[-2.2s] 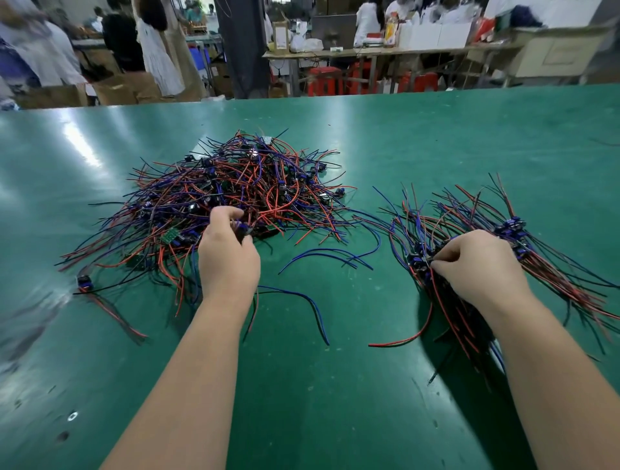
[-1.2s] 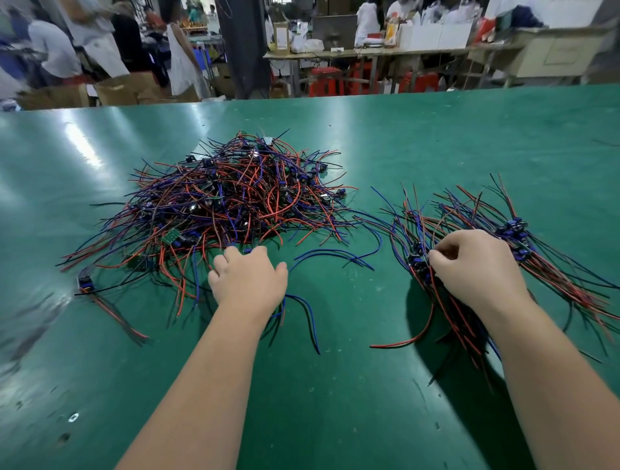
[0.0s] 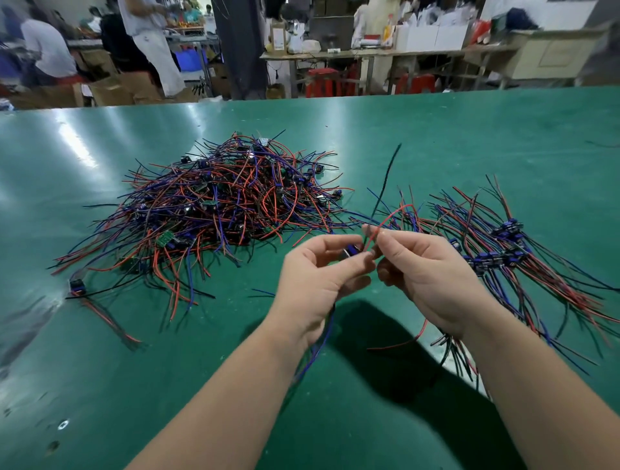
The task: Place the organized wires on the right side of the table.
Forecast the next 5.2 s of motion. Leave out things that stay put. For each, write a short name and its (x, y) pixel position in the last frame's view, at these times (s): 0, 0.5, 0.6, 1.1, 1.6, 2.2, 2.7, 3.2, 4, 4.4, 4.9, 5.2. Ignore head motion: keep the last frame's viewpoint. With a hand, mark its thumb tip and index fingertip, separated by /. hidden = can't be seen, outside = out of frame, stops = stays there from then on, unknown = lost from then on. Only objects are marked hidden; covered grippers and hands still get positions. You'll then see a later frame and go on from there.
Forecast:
small circuit module with red, black and blue wires: (353, 252) (375, 263) (380, 277) (382, 315) (337, 237) (391, 273) (384, 289) (389, 313) (449, 238) (441, 260) hidden hidden
small circuit module with red, black and blue wires: hidden hidden hidden hidden hidden hidden hidden hidden hidden hidden (258, 234) (442, 315)
left hand: (371, 260)/(362, 242) (380, 268)/(385, 264) (389, 281)/(389, 281) (396, 330)/(403, 313) (359, 238)/(350, 223) (373, 306)/(402, 252) (399, 295)/(394, 306) (405, 294)/(402, 304) (295, 234)/(304, 228) (254, 256)/(239, 243) (264, 204)/(279, 195) (427, 337)/(443, 328)
right hand: (378, 239)/(357, 242) (379, 249)/(377, 249) (388, 241)/(392, 247) (435, 213)/(438, 218) (384, 261)/(372, 247) (397, 237)/(390, 239) (364, 271)/(371, 273) (468, 196)/(458, 199) (439, 236)/(445, 226) (434, 266)/(438, 272) (410, 230)/(402, 240) (387, 242)/(367, 239)

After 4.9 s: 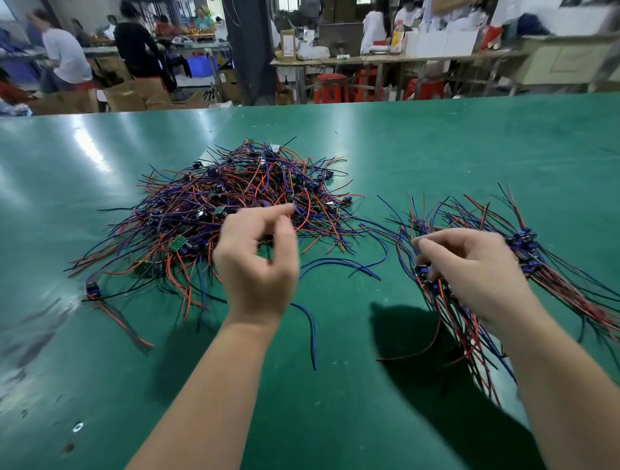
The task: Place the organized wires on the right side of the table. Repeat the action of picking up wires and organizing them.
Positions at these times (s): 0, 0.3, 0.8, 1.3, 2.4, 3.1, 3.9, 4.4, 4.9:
small circuit module with red, black and blue wires: (271, 242) (455, 327) (345, 262) (364, 291) (400, 343) (361, 249) (399, 288) (406, 348) (380, 279)
left hand: (278, 213)/(292, 204) (440, 349)/(456, 340) (342, 226)/(369, 235) (379, 294)/(342, 226) (411, 353)/(417, 350) (373, 248)/(375, 249) (407, 288)/(405, 286) (423, 355)/(424, 346) (383, 268)/(384, 278)
right hand: (422, 240)/(413, 249) (399, 252)/(379, 248) (381, 306)/(349, 289) (374, 293)/(365, 291) (439, 224)/(450, 233) (379, 290)/(372, 272) (396, 265)/(382, 266) (453, 217)/(458, 226) (369, 288)/(371, 275)

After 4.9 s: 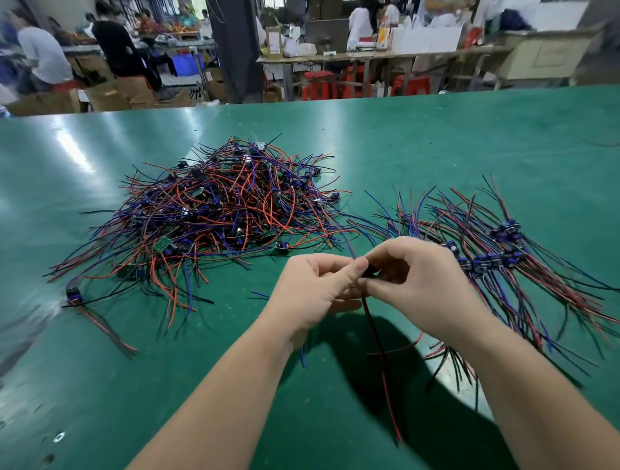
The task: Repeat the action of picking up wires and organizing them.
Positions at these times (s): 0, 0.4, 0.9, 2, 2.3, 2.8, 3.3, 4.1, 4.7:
small circuit module with red, black and blue wires: (366, 273) (459, 258) hidden hidden hidden hidden hidden hidden hidden
small circuit module with red, black and blue wires: (282, 249) (282, 249) hidden (281, 265) (273, 206) (383, 262) (403, 349) (375, 248) (410, 262)
left hand: (369, 263)/(370, 273) (335, 283)/(329, 272) (292, 274)/(303, 252) (285, 258)/(278, 246) (275, 209)/(268, 195) (391, 259)/(378, 259) (410, 351)/(416, 339) (373, 250)/(370, 251) (353, 236)/(355, 256)
right hand: (356, 283)/(357, 270) (446, 256)/(455, 247) (409, 249)/(405, 254) (398, 256)/(393, 263) (377, 263)/(372, 264) (383, 248)/(369, 251) (423, 218)/(436, 225) (386, 237)/(381, 242) (400, 237)/(397, 238)

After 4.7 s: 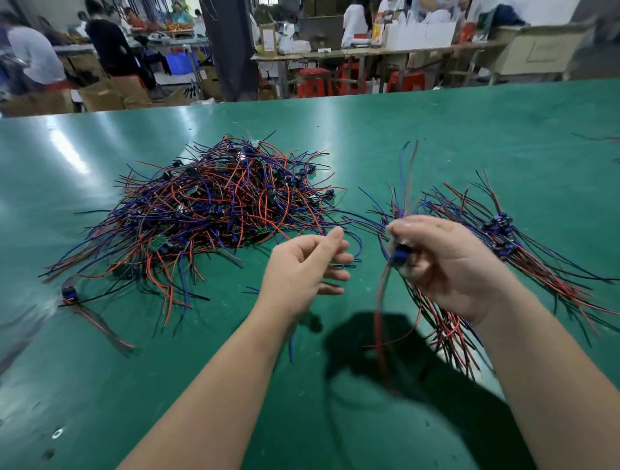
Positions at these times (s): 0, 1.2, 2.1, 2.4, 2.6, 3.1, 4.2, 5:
small circuit module with red, black and blue wires: hidden hidden (223, 238) (259, 240) (288, 241) (384, 247) (400, 326) (340, 244)
left hand: (347, 231)/(349, 251) (349, 245)/(340, 264) (228, 220)/(233, 225) (325, 220)/(335, 213) (414, 277)/(424, 257) (366, 230)/(376, 245) (409, 345)/(391, 336) (371, 248)/(341, 241)
right hand: (393, 231)/(389, 232) (378, 253)/(371, 242) (411, 223)/(410, 232) (348, 278)/(343, 229) (360, 269)/(344, 256) (422, 202)/(421, 201) (417, 221)/(407, 225) (364, 251)/(357, 249)

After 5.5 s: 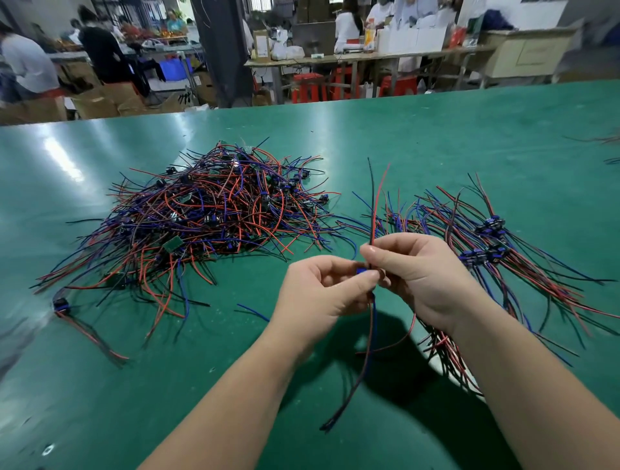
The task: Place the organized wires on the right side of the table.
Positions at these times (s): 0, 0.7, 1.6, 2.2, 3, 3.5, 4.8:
small circuit module with red, black and blue wires: (366, 274) (346, 269) (443, 272) (453, 275) hidden hidden hidden
small circuit module with red, black and blue wires: hidden hidden hidden hidden (301, 271) (335, 221) (369, 276)
green circuit board with wires: (172, 244) (172, 244) (172, 244) (172, 244) (203, 289) (185, 285) (185, 285)
left hand: (381, 276)/(370, 272) (359, 268)/(348, 274) (228, 265)/(228, 259) (231, 238)/(221, 229) (355, 337)/(364, 330) (282, 243)/(284, 244) (371, 270)/(379, 276)
right hand: (364, 252)/(366, 255) (338, 286)/(337, 264) (435, 266)/(452, 281) (452, 266)/(455, 270) (344, 296)/(341, 273) (395, 234)/(399, 213) (357, 259)/(352, 258)

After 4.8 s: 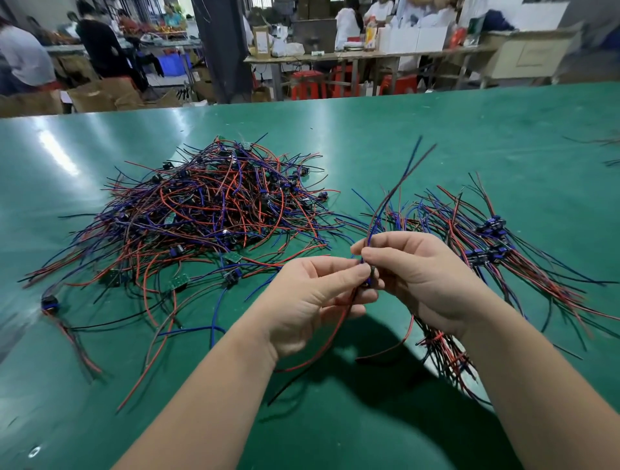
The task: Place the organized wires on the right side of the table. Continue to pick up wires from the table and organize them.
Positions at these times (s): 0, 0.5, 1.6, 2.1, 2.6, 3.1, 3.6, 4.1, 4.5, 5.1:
small circuit module with red, black and blue wires: (368, 275) (390, 330) (391, 234) (380, 302) (349, 267) (485, 222) (456, 269) hidden hidden hidden
small circuit module with red, black and blue wires: (227, 235) (227, 235) (227, 235) (227, 235) (227, 235) (227, 235) (225, 235) (282, 195) (360, 256) (377, 272)
left hand: (371, 269)/(379, 275) (399, 337)/(392, 330) (381, 285)/(391, 257) (384, 311)/(385, 313) (358, 271)/(352, 274) (270, 259)/(245, 247) (258, 248)/(252, 230) (286, 205)/(269, 190) (356, 268)/(343, 236) (379, 273)/(400, 285)
right hand: (356, 257)/(351, 256) (406, 225)/(401, 233) (389, 227)/(377, 229) (408, 221)/(407, 226) (369, 249)/(378, 226) (485, 233)/(473, 213) (442, 262)/(461, 283) (388, 243)/(381, 245) (366, 246)/(355, 249) (366, 253)/(371, 257)

